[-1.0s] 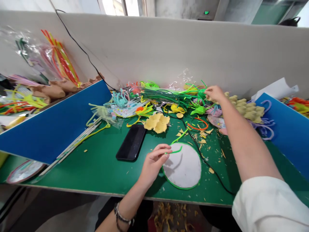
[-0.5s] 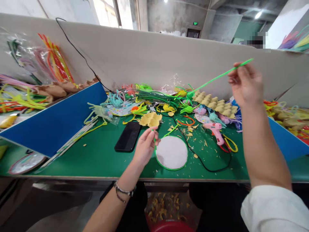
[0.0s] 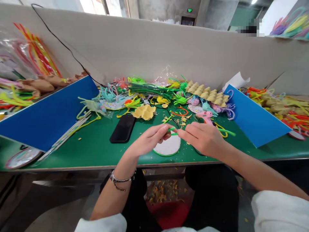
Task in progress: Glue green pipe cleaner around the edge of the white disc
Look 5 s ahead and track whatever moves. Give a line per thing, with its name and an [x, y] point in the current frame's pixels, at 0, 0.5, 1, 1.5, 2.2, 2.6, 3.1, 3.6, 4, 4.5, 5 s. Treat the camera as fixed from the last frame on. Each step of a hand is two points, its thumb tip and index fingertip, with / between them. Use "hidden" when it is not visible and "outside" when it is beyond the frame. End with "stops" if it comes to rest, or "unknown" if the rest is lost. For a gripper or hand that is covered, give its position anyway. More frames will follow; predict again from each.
short green pipe cleaner: [171, 130] hidden hidden hidden [160, 154] [159, 156] [159, 160] [158, 160] [158, 160] [165, 158] [172, 155]
long green pipe cleaner: [205, 130] [226, 125] [212, 129] [210, 131] [213, 134] [194, 155] [204, 137] [193, 140] [211, 133] [193, 143] [225, 135]
left hand: [172, 127]/[175, 136] [175, 136]/[173, 144] [176, 137]/[169, 145] [176, 137]/[176, 143] [178, 141]/[177, 151] [178, 141]/[182, 142] [182, 144]/[179, 155] [181, 139]/[180, 147] [181, 140]/[177, 155] [182, 143]/[180, 154] [183, 147]/[179, 165]
right hand: [182, 134]/[178, 136] [179, 142]/[176, 137] [178, 145]/[174, 142] [180, 137]/[182, 142] [180, 143]/[179, 141] [181, 139]/[190, 145] [182, 146]/[181, 147] [182, 138]/[183, 143] [184, 144]/[182, 146] [184, 143]/[185, 147] [185, 154]/[187, 154]

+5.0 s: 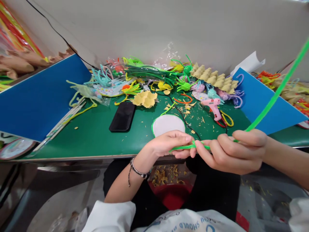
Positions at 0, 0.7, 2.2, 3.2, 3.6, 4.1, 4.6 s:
short green pipe cleaner: [182, 148] [188, 136] hidden [181, 154] [192, 146] [180, 156] [191, 138]
long green pipe cleaner: [253, 126] [221, 128] [218, 149] [241, 128] [243, 124] [245, 121] [234, 123]
left hand: [197, 138]/[190, 157] [192, 130]/[187, 144] [192, 134]/[192, 137] [199, 152]/[190, 166] [200, 142]/[187, 156] [198, 145]/[193, 164] [193, 139]/[192, 151]
right hand: [199, 146]/[199, 146] [200, 135]/[189, 130] [196, 131]/[203, 143] [200, 155]/[198, 150] [201, 152]/[199, 147] [199, 153]/[199, 148] [198, 141]/[196, 142]

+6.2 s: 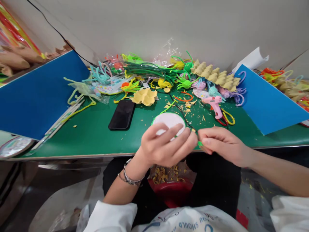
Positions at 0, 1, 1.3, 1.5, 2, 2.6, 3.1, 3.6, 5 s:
short green pipe cleaner: hidden [198, 144] [191, 142] [182, 147] [201, 143] [200, 148] [191, 133] [193, 142] [200, 143]
long green pipe cleaner: [203, 144] [204, 149] [244, 125] [244, 128] [209, 141] [232, 131] [208, 133] [206, 144] [220, 156]
left hand: [193, 138]/[192, 140] [194, 142]/[196, 138] [197, 142]/[190, 154] [195, 142]/[189, 169] [195, 137]/[196, 138] [208, 150]/[200, 168] [194, 135]/[190, 151] [194, 143]/[193, 155] [197, 144]/[195, 145]
right hand: [196, 138]/[208, 150] [199, 145]/[213, 159] [205, 145]/[202, 143] [205, 148]/[200, 142] [207, 145]/[218, 159] [209, 152]/[209, 157] [201, 136]/[196, 139] [203, 147]/[203, 153] [204, 144]/[215, 160]

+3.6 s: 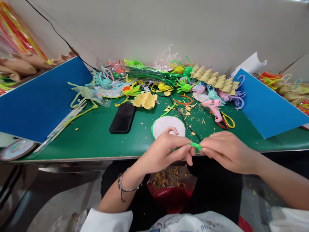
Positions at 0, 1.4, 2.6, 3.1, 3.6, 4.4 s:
short green pipe cleaner: [192, 146] [199, 147] [201, 167] [203, 175] [205, 209] [151, 132]
long green pipe cleaner: [205, 148] [219, 161] [225, 173] [282, 151] [248, 188] [178, 143]
left hand: [193, 147]/[192, 159] [196, 148]/[194, 149] [191, 166]/[194, 159] [218, 179]/[190, 196] [216, 218]/[184, 223] [156, 127]/[152, 123]
right hand: [202, 151]/[203, 157] [203, 149]/[214, 164] [211, 167]/[224, 180] [218, 172]/[211, 167] [217, 209]/[214, 204] [181, 125]/[179, 123]

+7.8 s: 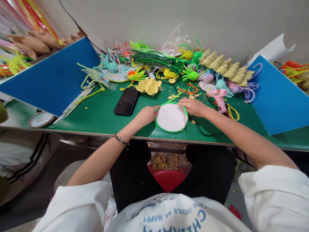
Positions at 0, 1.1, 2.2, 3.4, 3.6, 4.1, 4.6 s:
short green pipe cleaner: hidden hidden hidden [48, 54] [62, 59] [144, 95] [142, 94]
long green pipe cleaner: [178, 104] [182, 107] [184, 109] [144, 123] [129, 148] [129, 134] [130, 131]
right hand: [182, 107]/[175, 107] [188, 113]/[182, 112] [190, 118]/[187, 120] [177, 114]/[173, 113] [182, 90]/[180, 91] [180, 60]/[181, 58] [183, 58]/[185, 56]

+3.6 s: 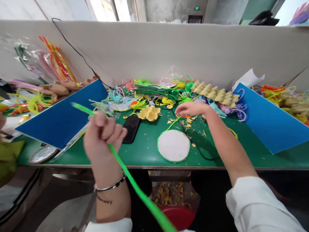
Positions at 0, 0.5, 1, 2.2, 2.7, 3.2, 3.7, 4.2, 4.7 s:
short green pipe cleaner: [89, 112] [146, 124] [144, 124] hidden hidden hidden hidden hidden hidden
long green pipe cleaner: [133, 182] [132, 165] [133, 162] [160, 123] [158, 119] [163, 163] [165, 187] [156, 109] [170, 206]
long green pipe cleaner: hidden hidden [182, 90] [177, 80] [262, 82] [274, 110] [289, 135] [230, 199] [215, 179]
left hand: [105, 112]/[108, 128] [148, 123]/[150, 130] [146, 123]/[148, 130] [178, 92]/[175, 89] [178, 92]/[175, 90] [209, 127]/[200, 134] [214, 139]/[197, 149] [202, 155]/[200, 154] [202, 174]/[196, 180]
right hand: [180, 116]/[177, 117] [175, 90]/[177, 88] [178, 88]/[179, 86] [179, 75]/[177, 77] outside [223, 116]/[213, 118] [215, 143]/[208, 138] [209, 144]/[204, 157] [209, 178]/[211, 185]

